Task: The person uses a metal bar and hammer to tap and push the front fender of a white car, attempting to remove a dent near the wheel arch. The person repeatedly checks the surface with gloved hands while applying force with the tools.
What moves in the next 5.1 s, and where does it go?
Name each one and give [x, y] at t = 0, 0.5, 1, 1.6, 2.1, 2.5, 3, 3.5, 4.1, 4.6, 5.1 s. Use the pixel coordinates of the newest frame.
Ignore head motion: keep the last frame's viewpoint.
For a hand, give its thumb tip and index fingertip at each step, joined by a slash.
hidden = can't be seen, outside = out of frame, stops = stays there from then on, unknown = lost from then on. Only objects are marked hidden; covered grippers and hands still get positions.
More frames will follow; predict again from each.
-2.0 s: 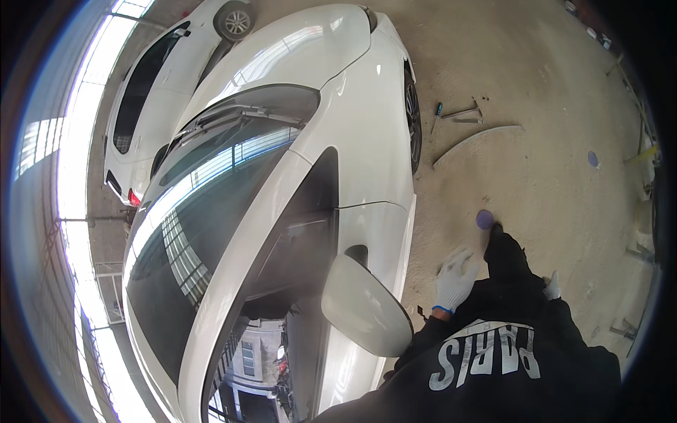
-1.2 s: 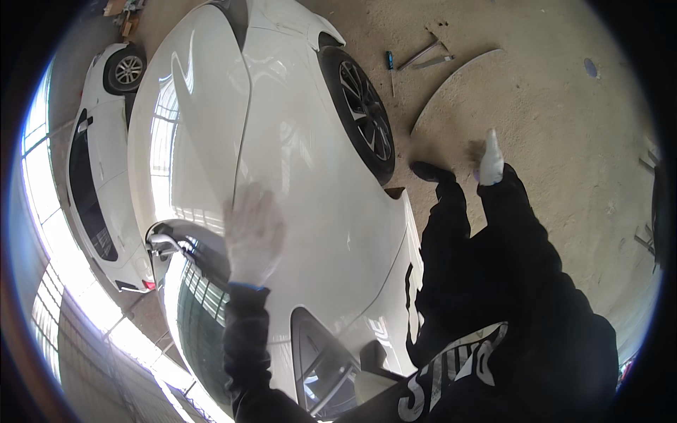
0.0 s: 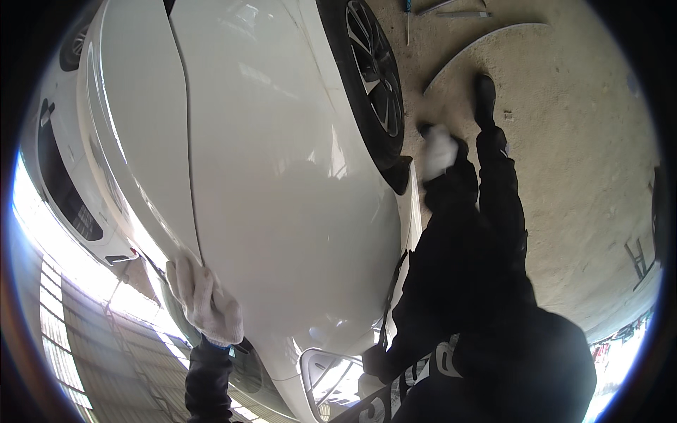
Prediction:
left hand: [231, 302]/[201, 266] [231, 308]/[201, 272] [229, 301]/[203, 267] [237, 295]/[215, 261] [243, 303]/[222, 269] [239, 308]/[224, 273] [233, 311]/[218, 272] [228, 303]/[213, 269] [230, 303]/[220, 269] [228, 308]/[213, 269] [223, 311]/[208, 271]
right hand: [433, 129]/[425, 138] [401, 136]/[399, 139] [408, 125]/[414, 121] [385, 148]/[382, 140] [442, 55]/[407, 72] [383, 18]/[374, 27] [461, 5]/outside [427, 3]/[415, 3] [355, 161]/[366, 110] [311, 82]/[325, 24] [396, 197]/[400, 171]

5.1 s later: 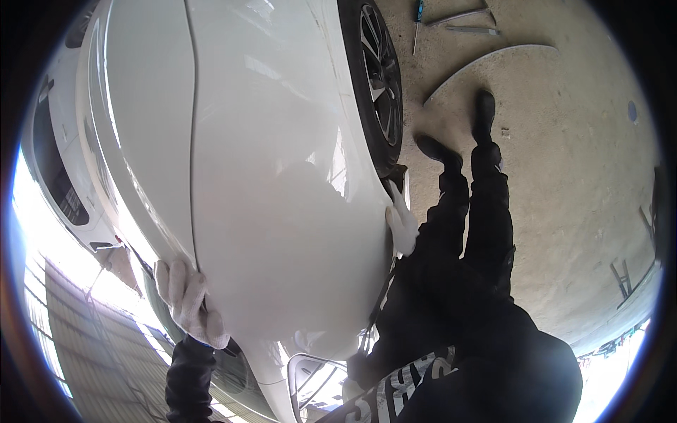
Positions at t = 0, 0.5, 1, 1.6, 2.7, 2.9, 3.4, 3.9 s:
left hand: [210, 315]/[195, 273] [214, 319]/[199, 281] [209, 322]/[191, 275] [204, 322]/[185, 285] [168, 323]/[144, 314] [162, 325]/[141, 319] [156, 335]/[140, 330] [151, 339]/[135, 333]
right hand: [390, 206]/[395, 180] [400, 151]/[391, 162] [391, 156]/[388, 156] [456, 160]/[456, 178] [379, 248]/[377, 250] [383, 243]/[381, 248] [378, 237]/[378, 245] [377, 247]/[365, 226]

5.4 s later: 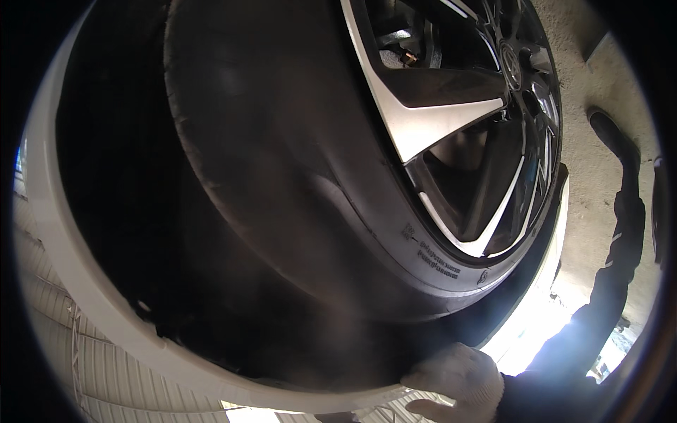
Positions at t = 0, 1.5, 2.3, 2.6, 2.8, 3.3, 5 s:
left hand: [265, 384]/[249, 371] [524, 324]/[520, 296] [581, 228]/[553, 216] [535, 259]/[521, 235] [528, 244]/[517, 234] [509, 263]/[494, 241] [482, 238]/[476, 212]
right hand: [415, 400]/[406, 377] [462, 395]/[462, 319] [474, 310]/[498, 238] [350, 373]/[453, 220] [335, 309]/[439, 224] [304, 335]/[424, 202] [268, 345]/[401, 212]

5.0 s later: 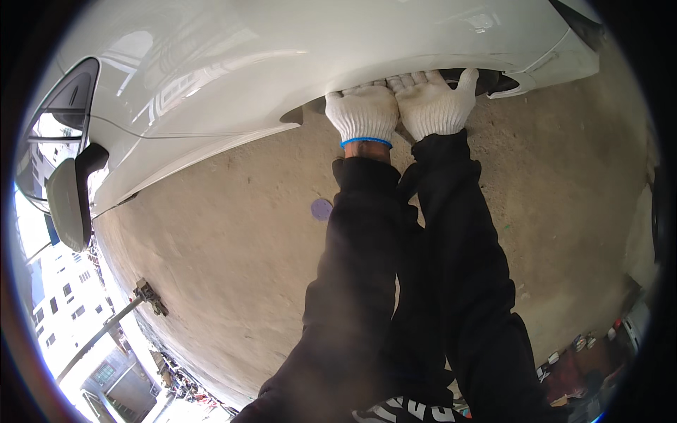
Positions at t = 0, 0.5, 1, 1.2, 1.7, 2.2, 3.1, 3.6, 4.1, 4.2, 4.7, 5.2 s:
left hand: [369, 78]/[363, 71] [382, 77]/[375, 76] [337, 110]/[347, 83] [292, 131]/[323, 105] [280, 112]/[308, 91] [277, 116]/[317, 101] [265, 154]/[295, 137] [235, 131]/[206, 126] [346, 48]/[289, 20] [395, 41]/outside [393, 53]/[439, 38] [441, 39]/[495, 46]
right hand: [481, 67]/[413, 53] [493, 68]/[426, 58] [491, 82]/[433, 71] [433, 91]/[376, 86] [417, 83]/[357, 76] [391, 98]/[356, 90] [302, 85]/[305, 76] [323, 83]/[320, 56] [346, 68]/[334, 66] [345, 69]/[337, 67] [451, 161]/[456, 157] [452, 159]/[457, 160]

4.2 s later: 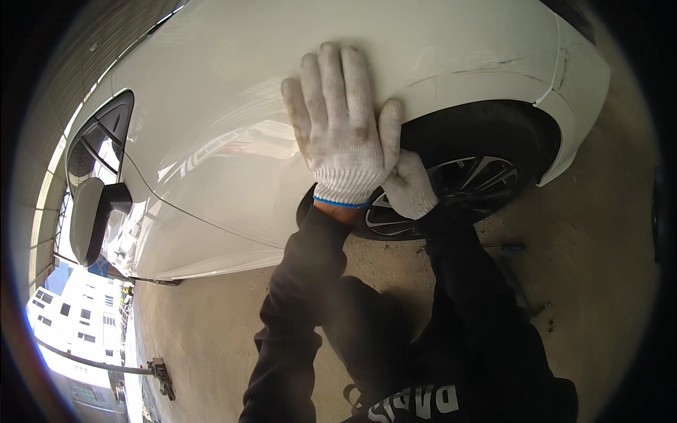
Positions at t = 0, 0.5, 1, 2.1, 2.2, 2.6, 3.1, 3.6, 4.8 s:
long-headed body hammer: [518, 289] [518, 289] [516, 290] [544, 284] [531, 280] [418, 288] [292, 273] [292, 244] [432, 286]
left hand: [406, 104]/[356, 55] [418, 133]/[453, 94] [464, 108]/[514, 89] [372, 159]/[350, 127] [396, 144]/[386, 101] [327, 173]/[273, 162] [308, 183]/[265, 171] [316, 177]/[267, 172] [319, 188]/[297, 160]
right hand: [373, 164]/[368, 165] [514, 285]/[519, 281] [516, 286]/[521, 286] [551, 289]/[557, 267] [546, 273]/[541, 256] [465, 271]/[465, 267] [376, 253]/[390, 229] [370, 232]/[386, 212] [422, 288]/[417, 298]

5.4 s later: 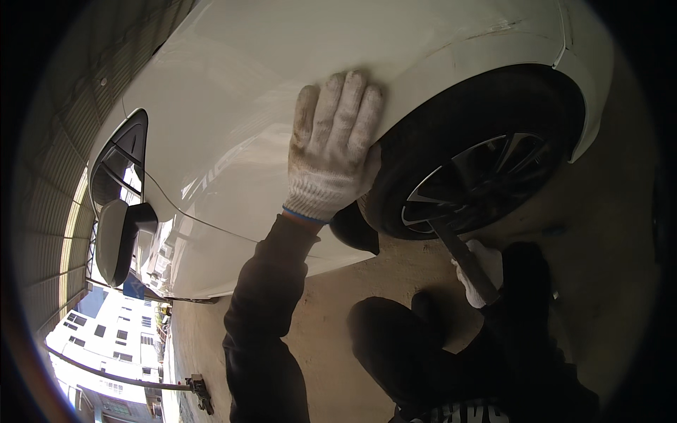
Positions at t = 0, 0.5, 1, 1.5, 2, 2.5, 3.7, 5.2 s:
long-headed body hammer: [469, 264] [448, 205] [442, 183] [560, 295] [528, 289] [505, 264] [478, 263] [461, 279]
left hand: [377, 141]/[373, 91] [364, 157]/[334, 113] [363, 156]/[337, 114] [357, 191]/[357, 169] [405, 111]/[431, 82] [363, 224]/[358, 211] [367, 223]/[344, 212] [348, 202]/[322, 162]
right hand: [454, 263]/[456, 259] [429, 225]/[455, 203] [433, 193]/[454, 179] [555, 291]/[555, 299] [524, 285]/[524, 295] [497, 267]/[509, 266] [447, 298]/[465, 290] [456, 290]/[464, 286]

